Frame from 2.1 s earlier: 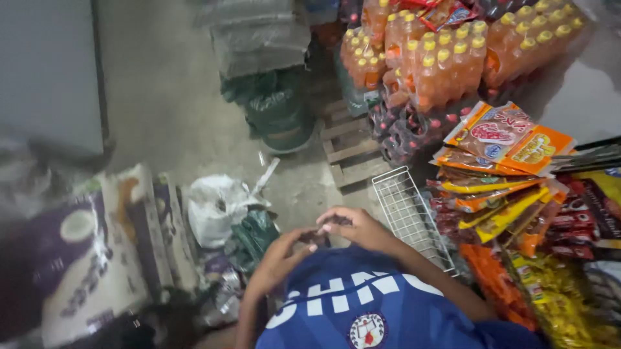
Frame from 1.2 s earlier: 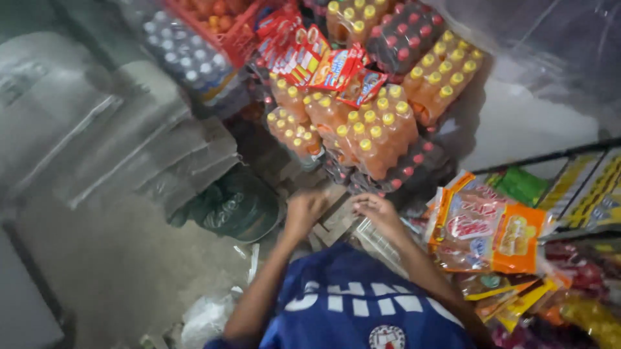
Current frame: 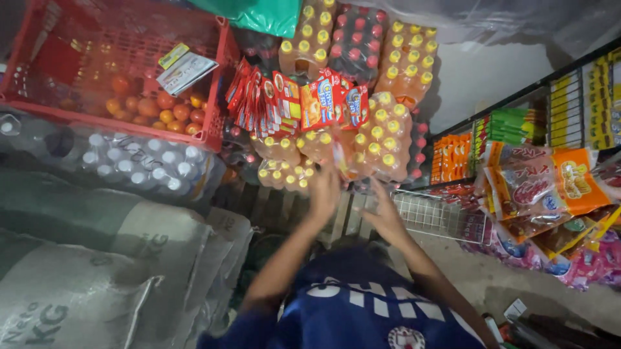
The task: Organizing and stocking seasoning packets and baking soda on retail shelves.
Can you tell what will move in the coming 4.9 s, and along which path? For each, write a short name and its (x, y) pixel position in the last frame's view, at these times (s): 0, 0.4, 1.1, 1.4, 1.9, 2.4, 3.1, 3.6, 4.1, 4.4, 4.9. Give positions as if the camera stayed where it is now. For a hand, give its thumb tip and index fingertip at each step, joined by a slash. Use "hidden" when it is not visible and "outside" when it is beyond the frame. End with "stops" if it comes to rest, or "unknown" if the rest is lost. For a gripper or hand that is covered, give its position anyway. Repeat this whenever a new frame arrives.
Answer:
red Crispy Fry packet: (339, 157) (351, 212) (469, 282) (554, 347) outside outside outside outside outside outside outside
left hand: (335, 170)/(339, 172) (352, 219)/(354, 209) (455, 274)/(455, 274) (544, 323)/(538, 323) outside outside outside outside outside outside outside
right hand: (355, 208)/(371, 177) (362, 223)/(360, 211) (492, 288)/(482, 274) outside outside outside outside outside outside outside outside

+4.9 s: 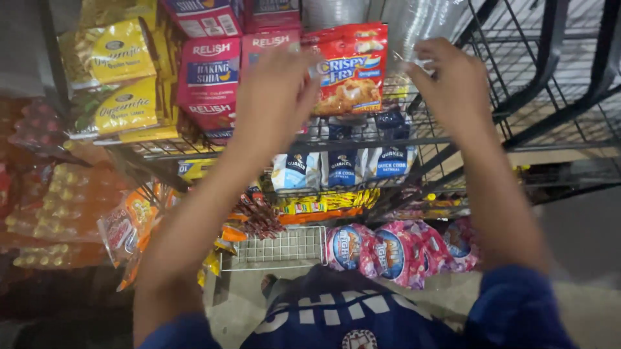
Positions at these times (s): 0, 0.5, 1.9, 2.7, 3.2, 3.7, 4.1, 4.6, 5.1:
red Crispy Fry packet: outside outside outside outside outside outside (21, 328) outside outside
left hand: (315, 79)/(316, 57) (242, 339)/(248, 287) outside (43, 254)/(19, 230) outside outside (8, 321)/(26, 307) outside (198, 345)/(211, 342)
right hand: (406, 67)/(419, 48) (286, 347)/(272, 341) outside (19, 304)/(24, 291) (15, 283)/(39, 262) outside (71, 331)/(57, 327) outside outside

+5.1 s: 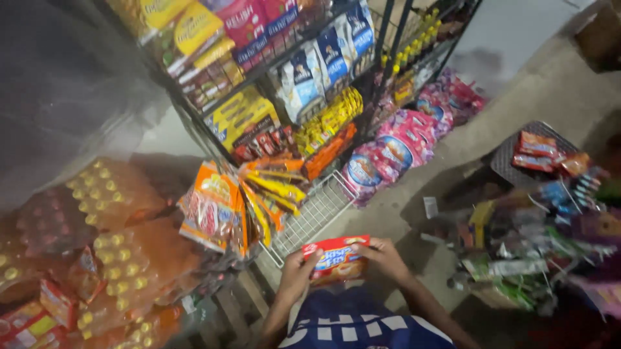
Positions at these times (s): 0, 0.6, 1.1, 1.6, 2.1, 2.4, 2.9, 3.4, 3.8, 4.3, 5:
red Crispy Fry packet: (336, 260) (323, 143) outside outside outside outside outside outside outside hidden hidden
left hand: (320, 251)/(326, 248) (301, 154)/(306, 157) (321, 20)/(325, 1) outside outside outside outside (382, 46)/(371, 28) (360, 188)/(372, 169) (406, 337)/(378, 305) (347, 336)/(340, 312)
right hand: (356, 248)/(349, 245) (347, 159)/(342, 155) outside outside outside outside outside outside (402, 193)/(401, 198) (429, 331)/(434, 344) outside

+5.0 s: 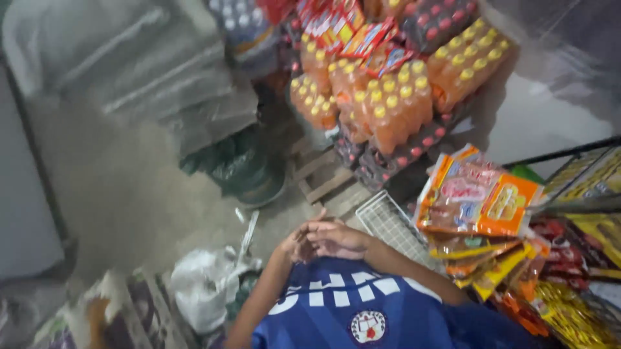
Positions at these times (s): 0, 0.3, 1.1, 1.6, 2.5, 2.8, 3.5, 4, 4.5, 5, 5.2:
red Crispy Fry packet: (365, 41) (365, 41) (335, 6) (310, 42) (332, 185) (347, 287) outside outside outside outside outside
left hand: (316, 220)/(334, 219) (315, 165)/(321, 162) (330, 73)/(334, 44) (304, 93)/(320, 59) (325, 182)/(328, 186) (344, 270)/(350, 274) outside outside outside outside outside
right hand: (311, 234)/(297, 235) (330, 181)/(318, 176) (333, 68)/(329, 65) (322, 102)/(329, 98) (319, 201)/(332, 199) (339, 292)/(349, 289) outside outside outside outside outside

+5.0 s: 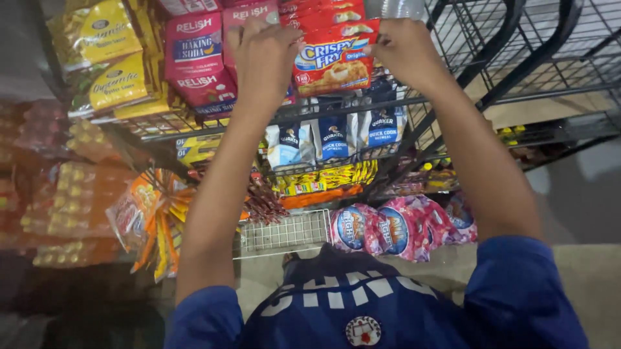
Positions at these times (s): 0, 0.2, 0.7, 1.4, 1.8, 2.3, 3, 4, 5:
red Crispy Fry packet: (335, 60) (340, 65) (334, 65) (333, 68) (321, 98) stops
red Crispy Fry packet: (8, 211) (8, 211) (8, 211) (8, 211) (8, 211) (8, 211) (8, 211) (8, 211) (7, 259)
left hand: (301, 46)/(298, 38) (299, 46)/(295, 46) (294, 37)/(291, 33) (294, 48)/(288, 38) (302, 105)/(309, 81) (279, 271)/(277, 256) outside (26, 321)/(23, 310) outside
right hand: (367, 51)/(369, 38) (367, 55)/(374, 44) (362, 62)/(368, 54) (369, 62)/(371, 66) (385, 67)/(388, 58) (299, 269)/(294, 263) outside (89, 348)/(86, 339) outside/(46, 327)

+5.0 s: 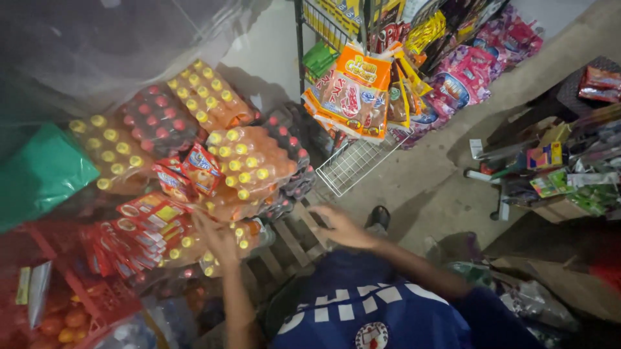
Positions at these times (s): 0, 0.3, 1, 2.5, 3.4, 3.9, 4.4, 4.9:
red Crispy Fry packet: (202, 215) (311, 196) (416, 196) outside outside outside outside outside
left hand: (220, 222)/(195, 210) (326, 240)/(307, 209) (378, 190)/(386, 189) outside outside outside outside outside
right hand: (313, 230)/(310, 208) (306, 225)/(310, 186) (425, 204)/(409, 206) outside outside outside outside outside

